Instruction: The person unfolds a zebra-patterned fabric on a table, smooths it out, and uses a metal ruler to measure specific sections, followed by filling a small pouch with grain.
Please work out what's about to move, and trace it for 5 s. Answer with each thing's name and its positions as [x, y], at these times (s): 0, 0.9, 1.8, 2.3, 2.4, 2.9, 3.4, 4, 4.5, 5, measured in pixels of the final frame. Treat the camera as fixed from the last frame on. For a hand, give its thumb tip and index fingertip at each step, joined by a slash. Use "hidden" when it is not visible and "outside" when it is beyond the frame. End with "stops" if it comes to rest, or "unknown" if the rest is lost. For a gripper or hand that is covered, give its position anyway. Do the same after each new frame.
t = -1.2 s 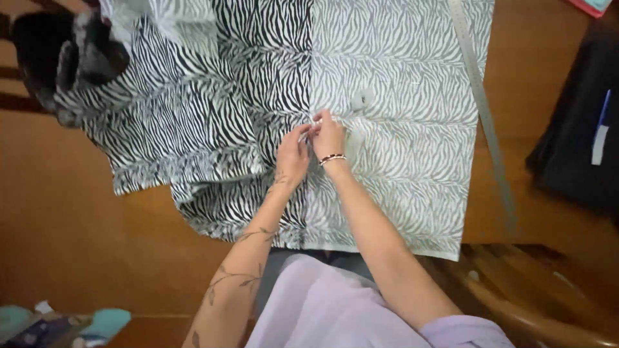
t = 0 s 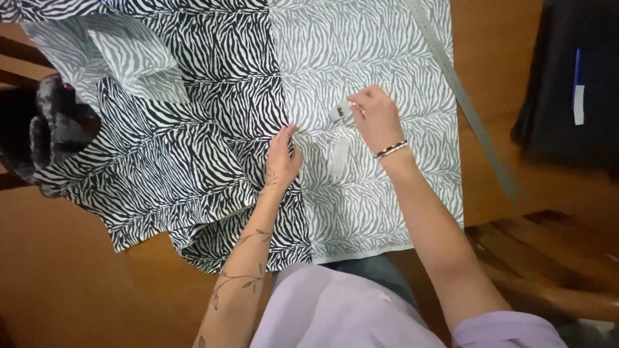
small clear plastic pin box: [340, 112] [337, 114] [328, 128] [329, 129] [330, 128] [334, 129] [331, 132] [330, 132] [321, 125] [307, 119]
left hand: [295, 150]/[294, 126] [355, 114]/[346, 95] [350, 129]/[338, 114] [350, 129]/[340, 116] [350, 129]/[341, 116] [353, 130]/[344, 116] [350, 132]/[341, 118] [342, 135]/[337, 116] [343, 125]/[332, 108] [328, 116]/[313, 102]
right hand: [356, 106]/[350, 100] [365, 92]/[368, 83] [369, 80]/[374, 81] [372, 94]/[378, 93] [374, 94]/[380, 96] [373, 116]/[377, 119] [356, 101]/[358, 102] [342, 120]/[342, 123] [374, 99]/[376, 93] [353, 106]/[363, 105]

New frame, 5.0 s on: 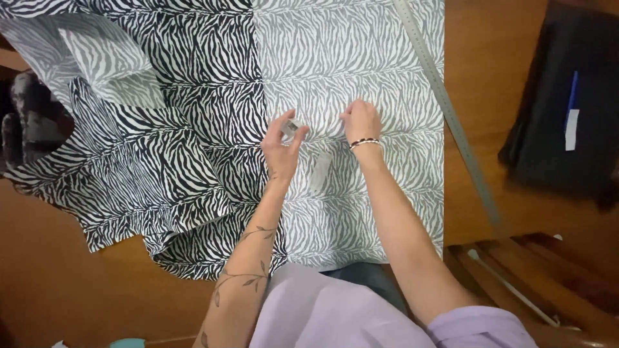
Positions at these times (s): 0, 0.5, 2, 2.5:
small clear plastic pin box: [289, 129] [299, 135] [303, 109] [257, 69]
left hand: [310, 128]/[295, 112] [313, 137]/[298, 115] [318, 112]/[308, 93] [263, 81]/[257, 51]
right hand: [340, 116]/[349, 116] [326, 121]/[332, 121] [304, 88]/[302, 86] [261, 33]/[268, 22]

